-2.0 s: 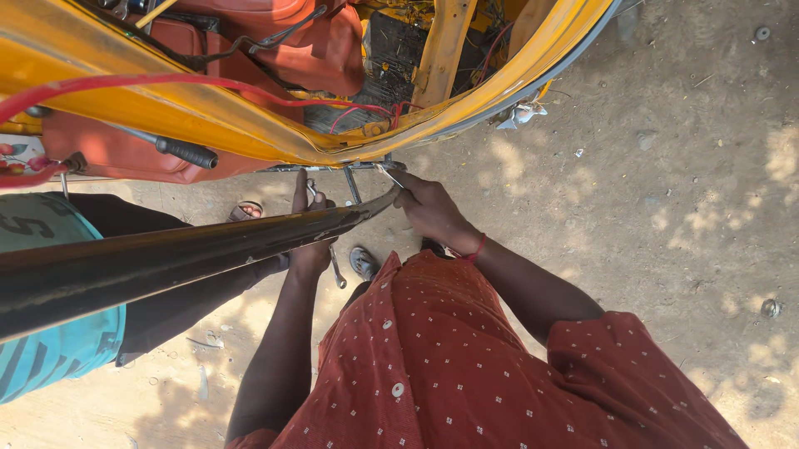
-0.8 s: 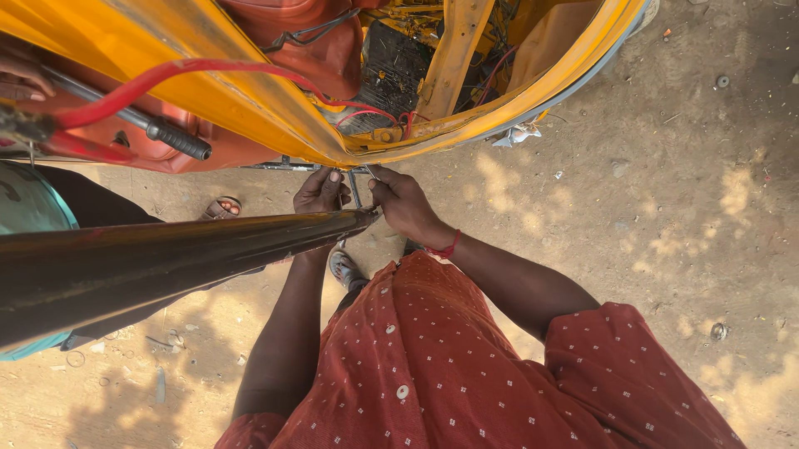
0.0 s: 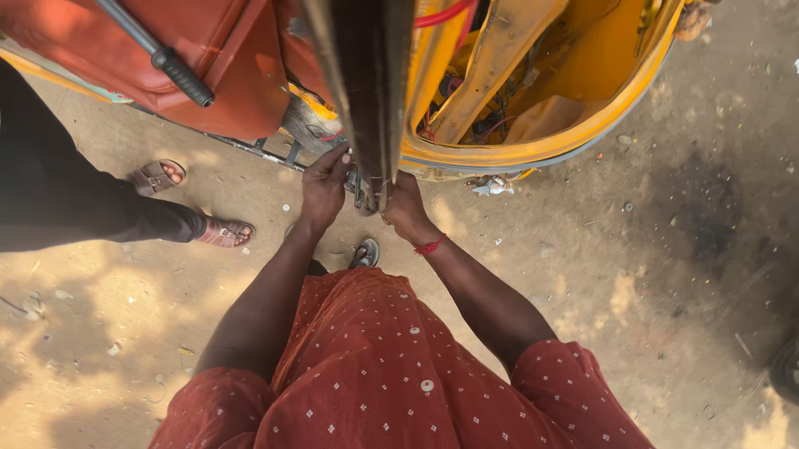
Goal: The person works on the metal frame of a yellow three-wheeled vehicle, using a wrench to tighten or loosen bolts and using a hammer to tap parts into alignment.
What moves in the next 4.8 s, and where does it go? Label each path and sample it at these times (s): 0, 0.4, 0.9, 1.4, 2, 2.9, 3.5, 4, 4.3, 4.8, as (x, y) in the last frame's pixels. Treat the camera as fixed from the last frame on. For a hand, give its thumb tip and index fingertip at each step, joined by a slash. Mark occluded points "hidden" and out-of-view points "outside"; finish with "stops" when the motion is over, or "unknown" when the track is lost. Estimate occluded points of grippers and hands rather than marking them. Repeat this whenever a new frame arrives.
long silver combination wrench: (353, 185) (354, 166) (357, 166) (355, 170) (331, 196) (359, 168) (359, 171) (353, 171) (349, 172) (341, 178)
short silver wrench: (388, 189) (394, 194) (395, 191) (388, 186) (389, 186) (388, 176) (390, 178) (390, 174) (382, 172) (369, 169)
left hand: (348, 161)/(352, 152) (358, 164)/(362, 151) (357, 176)/(362, 149) (350, 173)/(353, 151) (325, 206)/(333, 192) (360, 190)/(354, 157) (359, 195)/(349, 161) (357, 194)/(348, 158) (355, 201)/(340, 160) (348, 212)/(339, 177)
right hand: (371, 178)/(369, 183) (383, 172)/(382, 171) (386, 171)/(384, 172) (384, 168)/(380, 169) (383, 170)/(381, 176) (381, 174)/(379, 171) (388, 179)/(382, 179) (390, 174)/(383, 167) (378, 173)/(370, 168) (372, 173)/(369, 161)

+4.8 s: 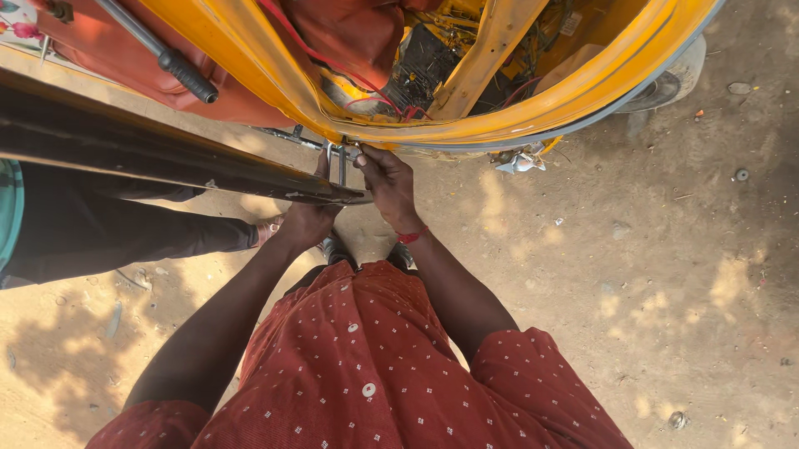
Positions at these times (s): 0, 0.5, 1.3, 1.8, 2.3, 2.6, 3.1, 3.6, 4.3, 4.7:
long silver combination wrench: (330, 168) (324, 190) (324, 190) (324, 190) (322, 195) (320, 221) (276, 225) (315, 165) (343, 148) (353, 147)
short silver wrench: (358, 157) (364, 170) (373, 193) (366, 178) (363, 181) (361, 183) (366, 169) stops
left hand: (339, 204)/(328, 168) (335, 201)/(317, 158) (341, 199)/(333, 161) (342, 202)/(323, 149) (347, 203)/(324, 156) (339, 219)/(340, 188) (287, 221)/(281, 179) (318, 178)/(318, 148) (344, 173)/(341, 138) (352, 175)/(346, 135)
right hand: (360, 161)/(358, 148) (361, 164)/(358, 169) (365, 156)/(357, 158) (364, 161)/(360, 166) (364, 175)/(351, 151) (360, 158)/(352, 162) (367, 155)/(361, 160) (358, 147)/(360, 150) (358, 146)/(356, 145) (356, 143)/(354, 147)

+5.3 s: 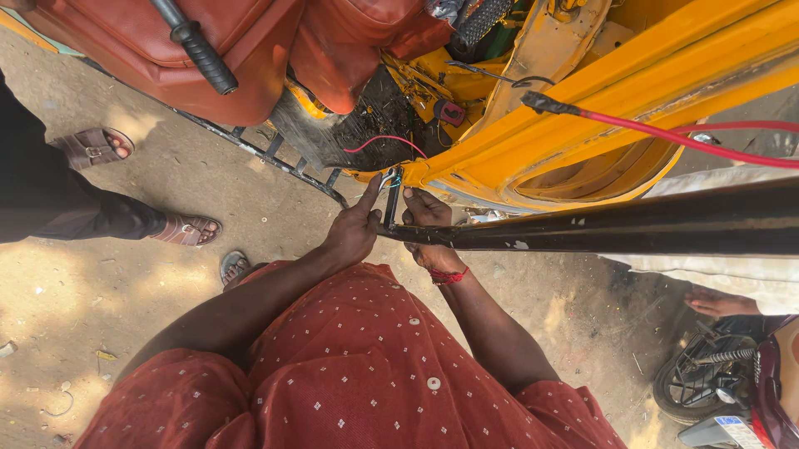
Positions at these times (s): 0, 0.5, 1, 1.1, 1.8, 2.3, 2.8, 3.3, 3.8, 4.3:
long silver combination wrench: (377, 195) (372, 221) (350, 232) (349, 233) (360, 256) (374, 257) (324, 218) (355, 225) (351, 218) (352, 188)
short silver wrench: (409, 215) hidden hidden hidden hidden (385, 210) (398, 197) (395, 188) (401, 193) (426, 237)
left hand: (377, 213)/(376, 170) (377, 209)/(381, 186) (367, 196)/(368, 181) (367, 200)/(369, 189) (371, 203)/(376, 205) (388, 203)/(385, 203) (335, 209)/(322, 184) (368, 200)/(363, 183) (366, 187)/(371, 181) (360, 190)/(351, 162)
right hand: (409, 187)/(399, 194) (400, 192)/(394, 194) (379, 195)/(373, 189) (385, 197)/(379, 186) (372, 204)/(371, 194) (386, 208)/(380, 198) (400, 202)/(395, 187) (399, 192)/(394, 183) (399, 202)/(401, 186) (427, 241)/(418, 231)

